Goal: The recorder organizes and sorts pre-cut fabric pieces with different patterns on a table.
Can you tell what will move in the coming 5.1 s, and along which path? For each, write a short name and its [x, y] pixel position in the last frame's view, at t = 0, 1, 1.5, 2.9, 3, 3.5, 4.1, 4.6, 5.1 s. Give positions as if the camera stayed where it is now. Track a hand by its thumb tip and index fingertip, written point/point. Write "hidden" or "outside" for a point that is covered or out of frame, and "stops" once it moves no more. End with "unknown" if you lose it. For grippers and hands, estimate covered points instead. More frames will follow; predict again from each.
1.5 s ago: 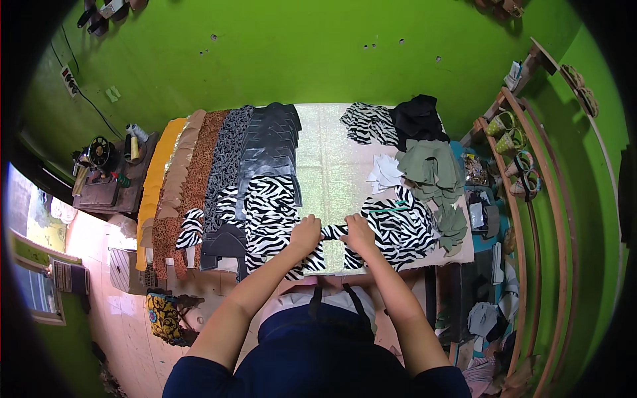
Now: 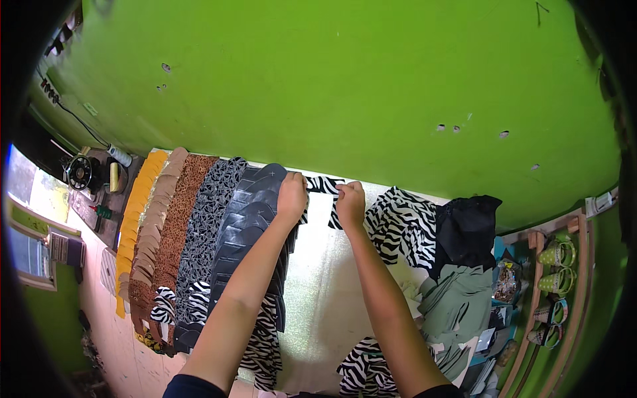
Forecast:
zebra-print U-shaped fabric piece: [383, 348] [383, 348] [381, 351] [317, 367] [306, 366] [311, 369] stops
zebra-print U-shaped fabric piece: hidden hidden hidden [407, 341] [407, 341] [408, 331] [436, 348] [363, 361] [348, 364]
left hand: [305, 185]/[303, 181] [348, 310]/[348, 306] [367, 358]/[366, 337] [317, 348]/[326, 343] [340, 349]/[348, 343] [389, 340]/[395, 331] [391, 343]/[395, 334] [356, 350]/[358, 339] [343, 341]/[341, 330]
right hand: [342, 192]/[339, 188] [368, 301]/[363, 297] [388, 352]/[392, 344] [356, 350]/[360, 345] [388, 345]/[394, 340] [407, 325]/[415, 320] [440, 342]/[444, 340] [372, 347]/[373, 341] [362, 349]/[361, 343]

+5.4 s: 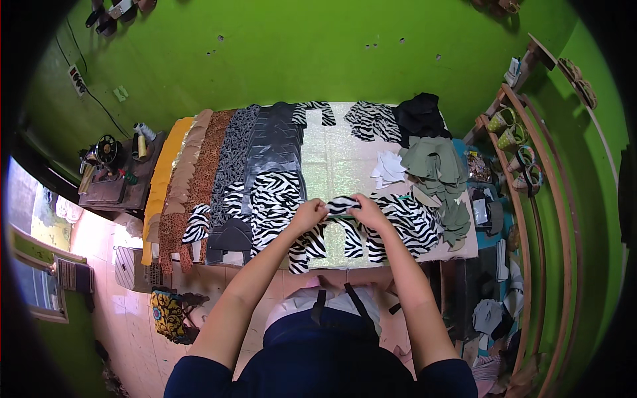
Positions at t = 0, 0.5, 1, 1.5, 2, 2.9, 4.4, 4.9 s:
zebra-print U-shaped fabric piece: [334, 221] [332, 225] [335, 224] [339, 190] [313, 115] hidden hidden hidden
zebra-print U-shaped fabric piece: [341, 205] [332, 220] [335, 221] [338, 189] [312, 117] stops
zebra-print U-shaped fabric piece: hidden hidden hidden hidden hidden [385, 207] [380, 219] [331, 224]
left hand: [328, 211]/[325, 211] [319, 226]/[316, 220] [321, 226]/[324, 216] [326, 197]/[323, 190] [299, 126]/[293, 120] [331, 173]/[333, 173] [377, 234]/[373, 212] [325, 233]/[323, 218]
right hand: [349, 210]/[351, 201] [344, 226]/[352, 224] [346, 226]/[352, 213] [352, 196]/[354, 190] [326, 125]/[326, 122] [341, 171]/[346, 175] [388, 224]/[387, 214] [337, 229]/[337, 220]

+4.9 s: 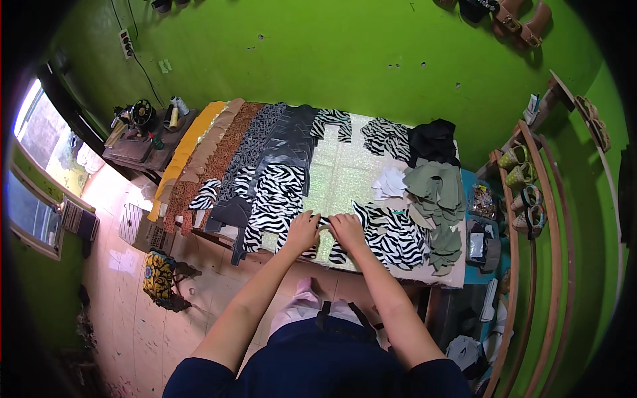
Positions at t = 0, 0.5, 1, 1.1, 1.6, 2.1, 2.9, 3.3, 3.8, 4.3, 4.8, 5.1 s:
zebra-print U-shaped fabric piece: [324, 222] [332, 227] [327, 228] [327, 228] [324, 231] [324, 234] [325, 235] [340, 184] [332, 132] hidden hidden hidden
zebra-print U-shaped fabric piece: [370, 210] [362, 213] [330, 216] [329, 219] [323, 225] [323, 228] [324, 229] [339, 176] [331, 125] stops
left hand: [318, 230]/[319, 215] [324, 229]/[326, 219] [325, 219]/[322, 218] [320, 222]/[316, 225] [313, 228]/[307, 231] [306, 235]/[305, 236] [310, 234]/[313, 227] [321, 180]/[320, 169] [316, 134]/[317, 124] [320, 142]/[319, 136] [354, 222]/[358, 209] [363, 230]/[357, 208]
right hand: [330, 228]/[331, 219] [357, 219]/[368, 209] [334, 225]/[335, 215] [333, 231]/[334, 220] [339, 234]/[340, 226] [337, 235]/[340, 230] [336, 238]/[342, 231] [349, 191]/[352, 184] [344, 137]/[342, 134] [344, 144]/[343, 139] [358, 225]/[359, 216] [382, 232]/[396, 220]

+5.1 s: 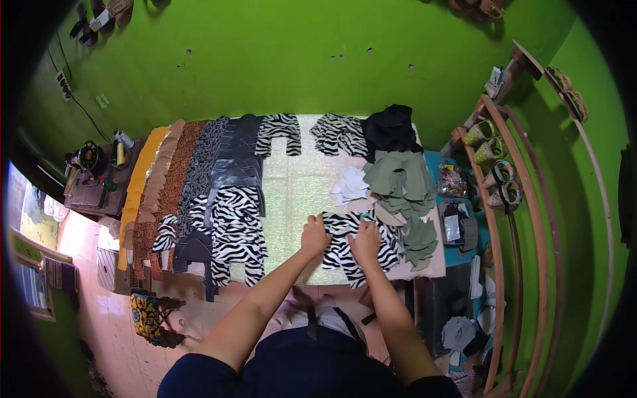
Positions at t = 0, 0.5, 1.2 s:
zebra-print U-shaped fabric piece: [340, 220] [323, 218] [290, 240]
left hand: [330, 237]/[319, 216] [311, 229]/[301, 226] [326, 241]/[319, 221]
right hand: [349, 236]/[362, 221] [340, 226]/[344, 218] [365, 224]/[366, 216]

